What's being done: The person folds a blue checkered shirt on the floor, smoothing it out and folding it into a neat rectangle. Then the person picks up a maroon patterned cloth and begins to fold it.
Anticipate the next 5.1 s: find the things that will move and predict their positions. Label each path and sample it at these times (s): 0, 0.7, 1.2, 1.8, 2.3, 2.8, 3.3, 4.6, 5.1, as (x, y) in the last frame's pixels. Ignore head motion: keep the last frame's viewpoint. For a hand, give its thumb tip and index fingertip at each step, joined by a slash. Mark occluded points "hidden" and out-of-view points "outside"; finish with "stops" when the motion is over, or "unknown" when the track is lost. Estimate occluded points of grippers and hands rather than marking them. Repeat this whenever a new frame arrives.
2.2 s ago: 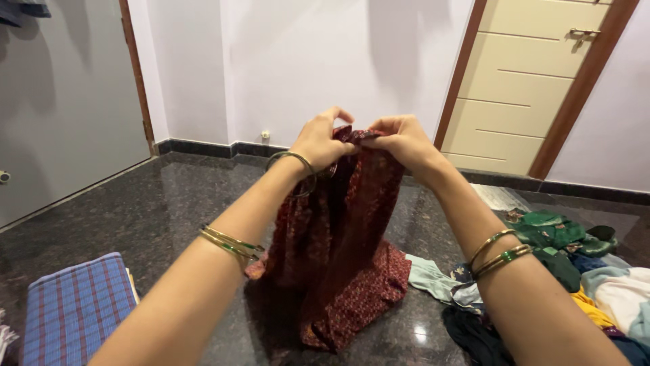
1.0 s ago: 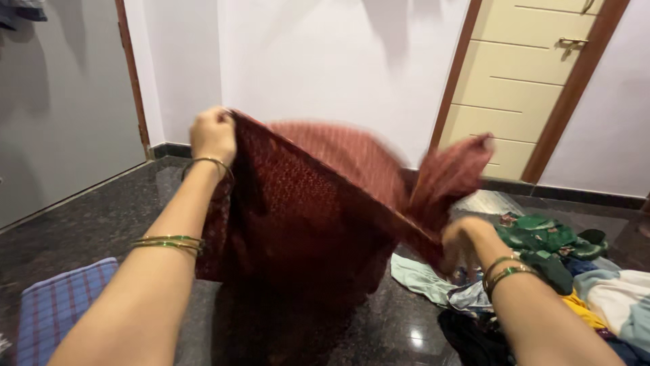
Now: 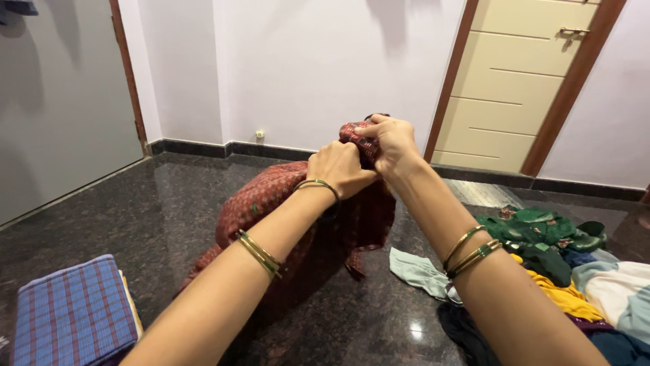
maroon patterned cloth: (305, 234) (327, 213) (308, 207) (324, 250) (317, 282) (307, 283) (303, 284) (308, 274) (306, 266)
left hand: (371, 172)/(350, 168) (332, 134)/(329, 149) (262, 124)/(261, 143) (399, 263)/(404, 248) (351, 167)/(365, 158) (349, 158)/(355, 154) (350, 157)/(356, 153) (350, 132)/(351, 134) (348, 114)/(349, 115)
right hand: (361, 125)/(362, 116) (471, 184)/(483, 189) (483, 177)/(484, 172) (444, 144)/(444, 140) (358, 167)/(349, 158) (358, 158)/(356, 153) (357, 157)/(351, 152) (349, 176)/(360, 169) (333, 206)/(336, 196)

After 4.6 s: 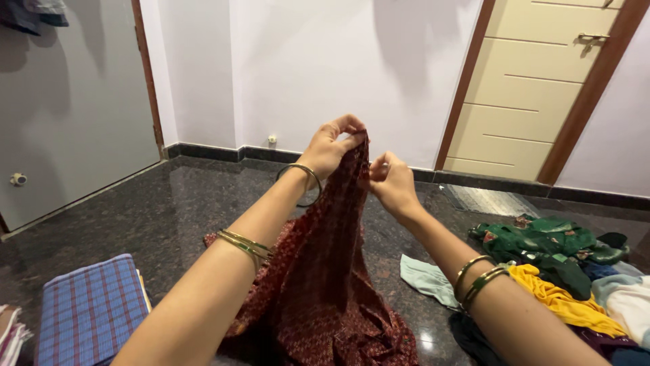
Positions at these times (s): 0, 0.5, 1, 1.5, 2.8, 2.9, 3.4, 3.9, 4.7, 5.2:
maroon patterned cloth: (320, 274) (318, 267) (292, 253) (289, 241) (311, 276) (309, 276) (300, 267) (299, 227) (289, 242) (289, 228)
left hand: (364, 136)/(364, 138) (362, 118)/(362, 119) (259, 101)/(261, 100) (242, 84)/(243, 85) (350, 189)/(341, 192) (352, 190)/(341, 194) (336, 152)/(340, 154) (305, 97)/(305, 104) (329, 99)/(332, 105) (281, 91)/(277, 98)
right hand: (361, 179)/(371, 172) (345, 209)/(348, 199) (317, 231)/(324, 235) (351, 209)/(353, 210) (349, 180)/(340, 182) (351, 180)/(341, 183) (332, 199)/(338, 196) (381, 197)/(378, 191) (317, 228)/(319, 232) (362, 207)/(363, 207)

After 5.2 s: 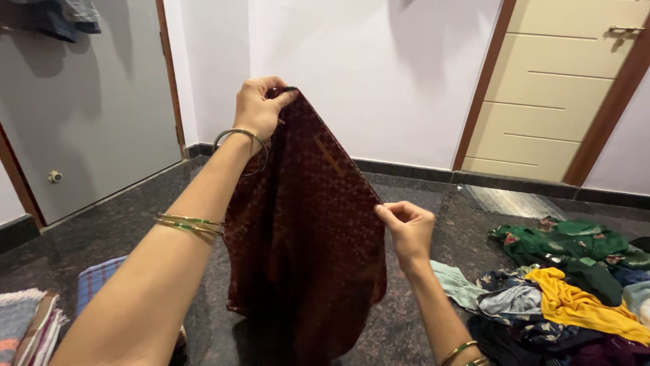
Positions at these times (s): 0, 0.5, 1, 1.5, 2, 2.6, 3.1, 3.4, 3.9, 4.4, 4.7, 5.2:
maroon patterned cloth: (305, 229) (306, 230) (306, 259) (324, 270) (303, 228) (297, 207) (273, 210) (270, 210) (285, 214) (312, 203) (349, 176) (362, 184)
left hand: (298, 92)/(294, 100) (302, 96)/(298, 102) (324, 138)/(324, 115) (372, 189)/(369, 192) (302, 88)/(306, 91) (246, 73)/(250, 78) (213, 73)/(218, 79) (207, 76)/(210, 82) (206, 79)/(211, 86) (258, 90)/(260, 93) (308, 126)/(302, 112) (270, 73)/(276, 25)
right hand: (377, 208)/(379, 209) (388, 205)/(390, 201) (371, 197)/(365, 199) (375, 179)/(368, 182) (376, 212)/(373, 205) (427, 229)/(430, 222) (406, 228)/(403, 231) (391, 238)/(387, 239) (419, 210)/(423, 209) (489, 175)/(493, 167) outside/(643, 54) outside

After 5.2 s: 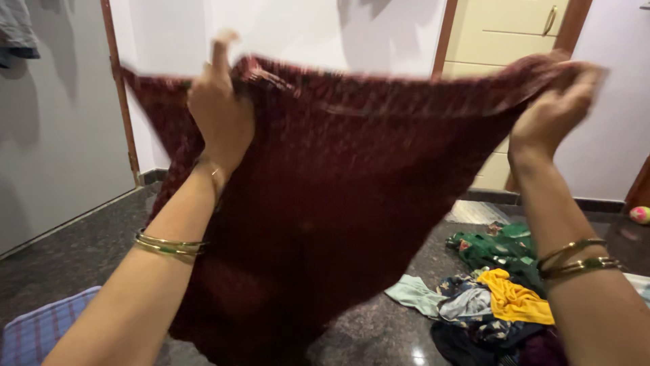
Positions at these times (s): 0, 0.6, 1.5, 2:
maroon patterned cloth: (320, 198) (327, 189) (303, 213) (316, 209)
left hand: (226, 96)/(229, 52) (261, 129)/(271, 98) (266, 224)/(294, 198) (224, 139)/(236, 116)
right hand: (556, 81)/(548, 82) (476, 126)/(461, 123) (503, 130)/(500, 130) (500, 144)/(500, 146)

